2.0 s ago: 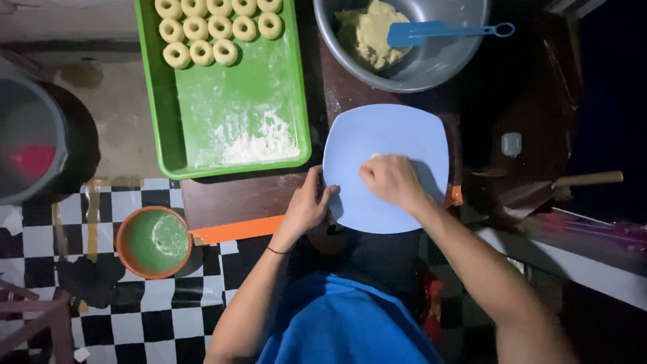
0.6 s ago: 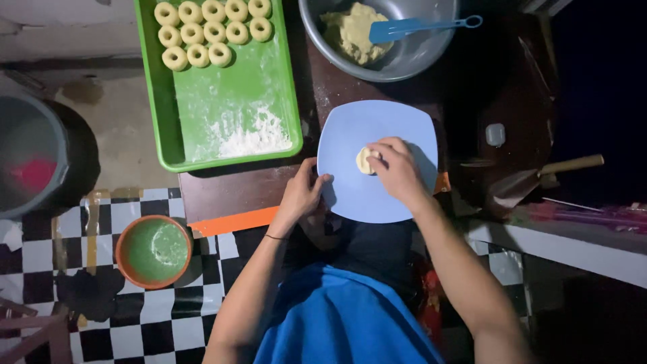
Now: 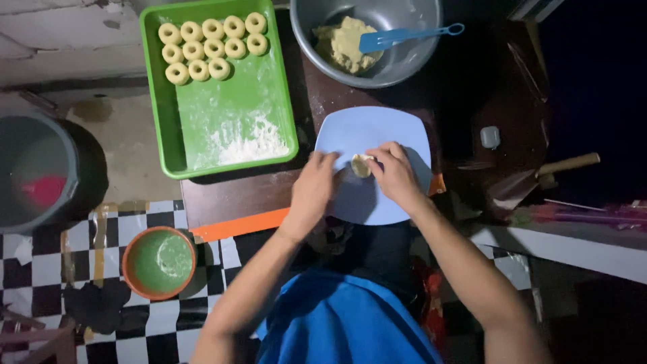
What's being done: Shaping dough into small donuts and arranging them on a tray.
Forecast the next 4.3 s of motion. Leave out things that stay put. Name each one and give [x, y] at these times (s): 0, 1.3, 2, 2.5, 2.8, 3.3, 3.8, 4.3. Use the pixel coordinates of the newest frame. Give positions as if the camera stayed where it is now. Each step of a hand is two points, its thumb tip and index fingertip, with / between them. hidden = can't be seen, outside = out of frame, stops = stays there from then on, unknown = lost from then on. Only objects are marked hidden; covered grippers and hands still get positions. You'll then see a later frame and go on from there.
small piece of pale dough: [361, 165] [367, 166] [366, 167] [360, 169] [364, 174] [358, 178] [364, 183] [372, 189]
left hand: [336, 169]/[338, 157] [358, 167]/[360, 164] [358, 162]/[357, 161] [351, 171]/[348, 167] [355, 178]/[355, 174] [350, 177]/[353, 172] [354, 189]/[350, 177] [370, 200]/[369, 189]
right hand: [370, 164]/[369, 154] [376, 169]/[372, 167] [373, 166]/[372, 162] [368, 177]/[368, 167] [370, 181]/[371, 180] [364, 183]/[367, 176] [366, 194]/[367, 182] [385, 186]/[380, 178]

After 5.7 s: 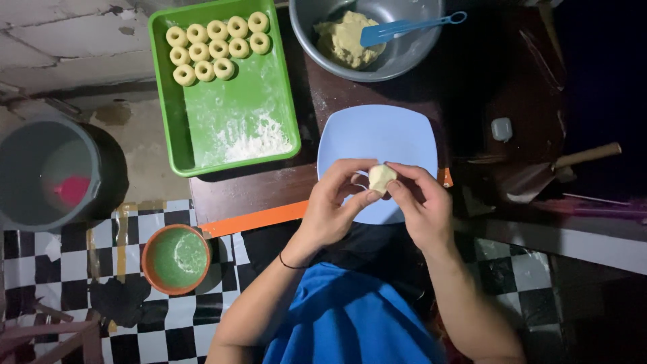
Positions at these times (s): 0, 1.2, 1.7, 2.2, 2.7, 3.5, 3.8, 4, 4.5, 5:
small piece of pale dough: [380, 178] [377, 168] [388, 163] [391, 165] [382, 163] [380, 159] [387, 174] [375, 165] stops
left hand: [379, 194]/[375, 165] [378, 178]/[367, 166] [386, 182]/[392, 171] [377, 178]/[370, 163] [378, 176]/[372, 172] [378, 157]/[370, 159] [326, 172]/[323, 163] [324, 179]/[313, 161] [326, 179]/[323, 172] [327, 178]/[324, 171]
right hand: [390, 183]/[389, 167] [388, 172]/[392, 167] [399, 175]/[401, 170] [401, 172]/[410, 163] [383, 183]/[387, 175] [416, 152]/[423, 135] [382, 178]/[389, 158] [368, 170]/[369, 155] [366, 160]/[375, 131] [363, 168]/[360, 145]

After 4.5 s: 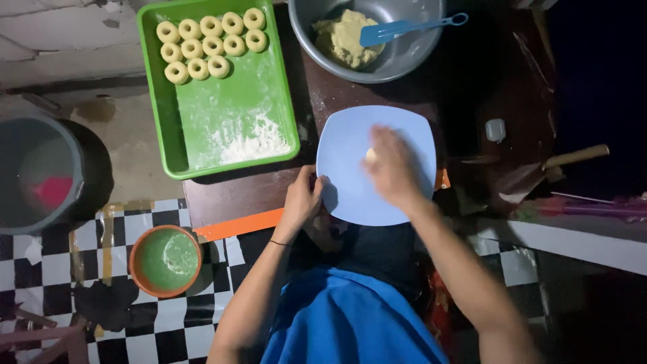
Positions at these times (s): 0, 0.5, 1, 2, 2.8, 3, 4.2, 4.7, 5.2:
small piece of pale dough: [372, 156] [371, 160] [370, 164] [387, 147] [387, 149] [385, 152] [374, 166] stops
right hand: [363, 159]/[372, 130] [359, 167]/[356, 145] [369, 158]/[371, 162] [387, 148]/[385, 132] [381, 149]/[377, 138] [367, 158]/[366, 137] [365, 151]/[372, 161] [366, 137]/[367, 139] [365, 138]/[366, 142]

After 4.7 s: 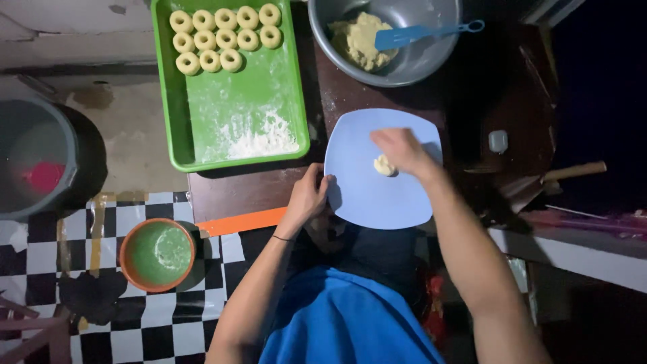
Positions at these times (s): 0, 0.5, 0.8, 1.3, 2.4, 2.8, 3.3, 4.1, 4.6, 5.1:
small piece of pale dough: [384, 165] [383, 165] [381, 165] hidden [382, 161] [398, 161] hidden hidden [378, 155] [390, 148]
right hand: [373, 137]/[373, 140] [372, 139]/[371, 143] [363, 137]/[363, 147] [353, 149]/[357, 161] [376, 164]/[378, 151] [391, 159]/[392, 147] [373, 152]/[376, 134] [353, 135]/[358, 109] [364, 167]/[360, 146] [388, 131]/[387, 143]

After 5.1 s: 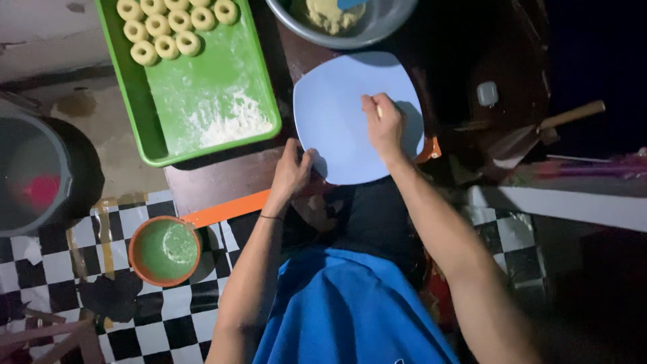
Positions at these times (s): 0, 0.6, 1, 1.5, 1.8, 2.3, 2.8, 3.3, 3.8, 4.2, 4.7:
small piece of pale dough: [369, 115] [383, 104] [382, 103] [379, 102] [377, 102] [374, 102] [376, 110] [362, 110] [348, 111] [336, 111] hidden
left hand: [313, 150]/[304, 148] [313, 151]/[305, 150] [314, 149]/[306, 149] [310, 151]/[305, 150] [314, 149]/[306, 147] [314, 150]/[306, 149] [309, 152]/[303, 146] [304, 91]/[327, 87] [326, 73]/[343, 85] [333, 80]/[346, 91] [352, 87]/[346, 98]
right hand: [364, 97]/[365, 110] [366, 99]/[377, 99] [365, 93]/[357, 97] [382, 75]/[375, 85] [364, 102]/[356, 89] [366, 77]/[362, 104] [354, 101]/[357, 110] [321, 123]/[308, 102] [331, 120]/[330, 112] [339, 108]/[341, 104] [352, 121]/[346, 109]

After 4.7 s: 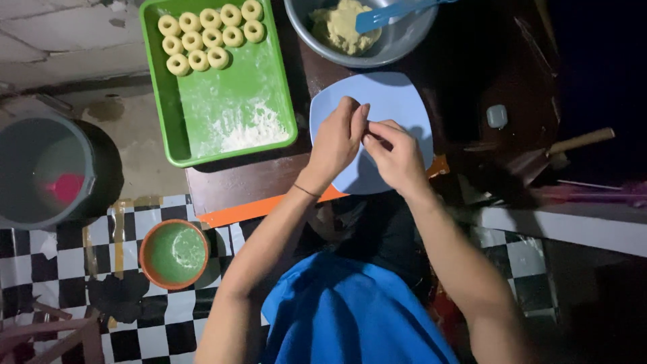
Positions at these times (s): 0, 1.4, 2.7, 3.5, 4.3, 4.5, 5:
small piece of pale dough: hidden [361, 128] [372, 129] [371, 139] [375, 144] stops
left hand: [367, 108]/[361, 118] [358, 119]/[354, 115] [364, 127]/[363, 122] [368, 139]/[361, 136] [361, 150]/[364, 135] [368, 149]/[365, 141] [366, 147]/[361, 145]
right hand: [366, 139]/[361, 127] [368, 123]/[363, 119] [378, 130]/[377, 115] [371, 153]/[376, 124] [378, 148]/[380, 132] [378, 152]/[378, 134] [370, 154]/[376, 136]

